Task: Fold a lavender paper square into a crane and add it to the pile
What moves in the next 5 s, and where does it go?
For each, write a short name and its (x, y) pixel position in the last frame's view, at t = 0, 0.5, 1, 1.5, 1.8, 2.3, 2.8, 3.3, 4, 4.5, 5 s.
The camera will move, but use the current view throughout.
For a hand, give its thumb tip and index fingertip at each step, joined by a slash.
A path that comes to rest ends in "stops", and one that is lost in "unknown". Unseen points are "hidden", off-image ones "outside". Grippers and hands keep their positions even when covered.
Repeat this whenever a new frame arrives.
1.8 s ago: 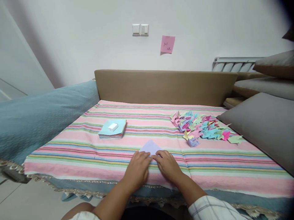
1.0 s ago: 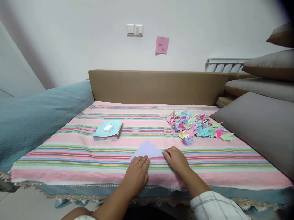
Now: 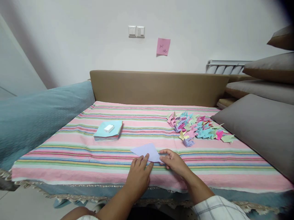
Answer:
left hand: (147, 173)/(153, 163) (145, 171)/(152, 163) (143, 173)/(150, 168) (146, 170)/(149, 158) (146, 168)/(148, 159) (146, 167)/(146, 161) (145, 159)/(145, 159) (143, 159)/(145, 149) stops
right hand: (159, 157)/(159, 153) (161, 163)/(160, 155) (159, 161)/(156, 158) (157, 155)/(159, 158) (157, 155)/(160, 158) (156, 155)/(160, 158) (156, 155)/(160, 158) (156, 155)/(160, 159) (153, 161)/(151, 156) (154, 165)/(151, 160) (164, 156)/(163, 157)

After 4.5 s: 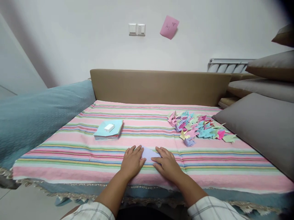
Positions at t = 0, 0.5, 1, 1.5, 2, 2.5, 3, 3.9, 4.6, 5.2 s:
left hand: (144, 159)/(144, 149) (144, 159)/(145, 149) (144, 159)/(148, 154) (142, 161)/(145, 155) (143, 160)/(142, 149) (140, 152)/(140, 145) (145, 168)/(149, 158) (142, 160)/(141, 154) (146, 161)/(147, 159) (149, 166)/(147, 161)
right hand: (155, 164)/(151, 159) (165, 156)/(163, 156) (152, 167)/(148, 161) (152, 167)/(148, 161) (152, 167)/(148, 162) (152, 167)/(148, 162) (152, 167)/(148, 162) (162, 158)/(162, 160) (159, 165)/(154, 154) (157, 160)/(152, 155)

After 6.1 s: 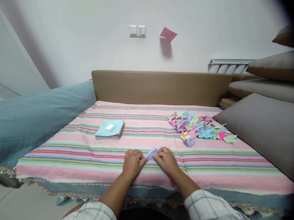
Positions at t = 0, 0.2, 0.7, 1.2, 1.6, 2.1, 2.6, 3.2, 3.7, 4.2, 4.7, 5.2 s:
left hand: (147, 158)/(143, 161) (147, 156)/(143, 160) (147, 158)/(148, 158) (147, 158)/(149, 158) (147, 158)/(149, 158) (148, 158)/(150, 157) (145, 160)/(150, 157) (147, 159)/(147, 156) (147, 159)/(148, 157) (145, 157)/(146, 159) (146, 158)/(145, 151) (147, 161)/(145, 152)
right hand: (154, 156)/(157, 160) (154, 155)/(158, 160) (155, 155)/(157, 155) (156, 156)/(150, 152) (156, 155)/(154, 147) (157, 162)/(152, 159) (159, 161)/(154, 159) (159, 161)/(154, 159) (158, 161)/(155, 158) (157, 156)/(158, 154) stops

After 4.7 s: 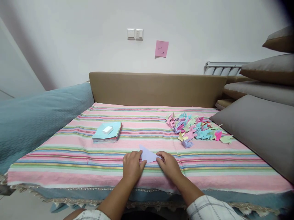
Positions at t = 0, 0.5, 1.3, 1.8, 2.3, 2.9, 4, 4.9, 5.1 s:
lavender paper square: (148, 155) (148, 155) (149, 157) (151, 160) (152, 162) (154, 164) (150, 163) (148, 153) (148, 152)
left hand: (144, 160)/(143, 153) (145, 163)/(143, 154) (145, 164)/(145, 158) (147, 169)/(153, 167) (148, 166)/(151, 156) (147, 161)/(149, 154) (132, 163)/(139, 158) (134, 160)/(131, 163) (135, 157)/(130, 161)
right hand: (158, 158)/(156, 155) (157, 159)/(155, 155) (158, 159)/(156, 154) (161, 156)/(156, 154) (157, 157)/(160, 154) (156, 158)/(158, 156) (164, 155)/(162, 159) (163, 157)/(163, 159) (163, 154)/(165, 159)

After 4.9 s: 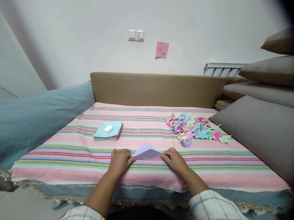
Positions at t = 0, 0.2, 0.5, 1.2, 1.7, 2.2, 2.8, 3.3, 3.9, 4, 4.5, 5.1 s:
left hand: (134, 159)/(131, 161) (135, 156)/(131, 159) (135, 157)/(136, 156) (148, 168)/(150, 160) (137, 163)/(137, 162) (129, 160)/(127, 161) (134, 159)/(134, 153) (134, 158)/(134, 152) (138, 159)/(140, 148) (140, 160)/(143, 151) (140, 160)/(145, 160) (134, 162)/(138, 163)
right hand: (162, 155)/(162, 158) (163, 152)/(164, 157) (162, 153)/(165, 157) (157, 160)/(151, 157) (166, 157)/(160, 159) (169, 157)/(166, 158) (162, 157)/(161, 153) (165, 158)/(161, 159) (164, 159)/(159, 161) (164, 160)/(159, 162) (160, 165)/(155, 166) (162, 162)/(156, 156)

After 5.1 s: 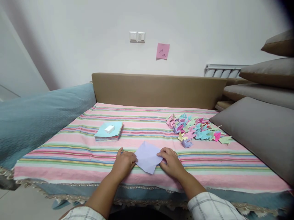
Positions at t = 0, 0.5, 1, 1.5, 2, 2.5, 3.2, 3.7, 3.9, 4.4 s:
lavender paper square: (148, 157) (147, 156) (147, 151) (146, 152) (147, 151) (146, 151) (147, 152) (147, 151) (147, 151) (145, 152)
left hand: (134, 162)/(138, 163) (134, 162)/(133, 161) (134, 155)/(129, 160) (132, 155)/(131, 156) (149, 168)/(149, 159) (149, 169)/(149, 159) (148, 168)/(149, 160) (148, 168)/(150, 158) (147, 168)/(149, 158) (129, 164)/(129, 164)
right hand: (163, 162)/(157, 156) (163, 160)/(159, 158) (160, 154)/(162, 158) (160, 155)/(164, 157) (161, 155)/(163, 154) (152, 163)/(148, 157) (165, 161)/(161, 159) (158, 163)/(153, 157) (153, 165)/(151, 158) (156, 162)/(153, 159)

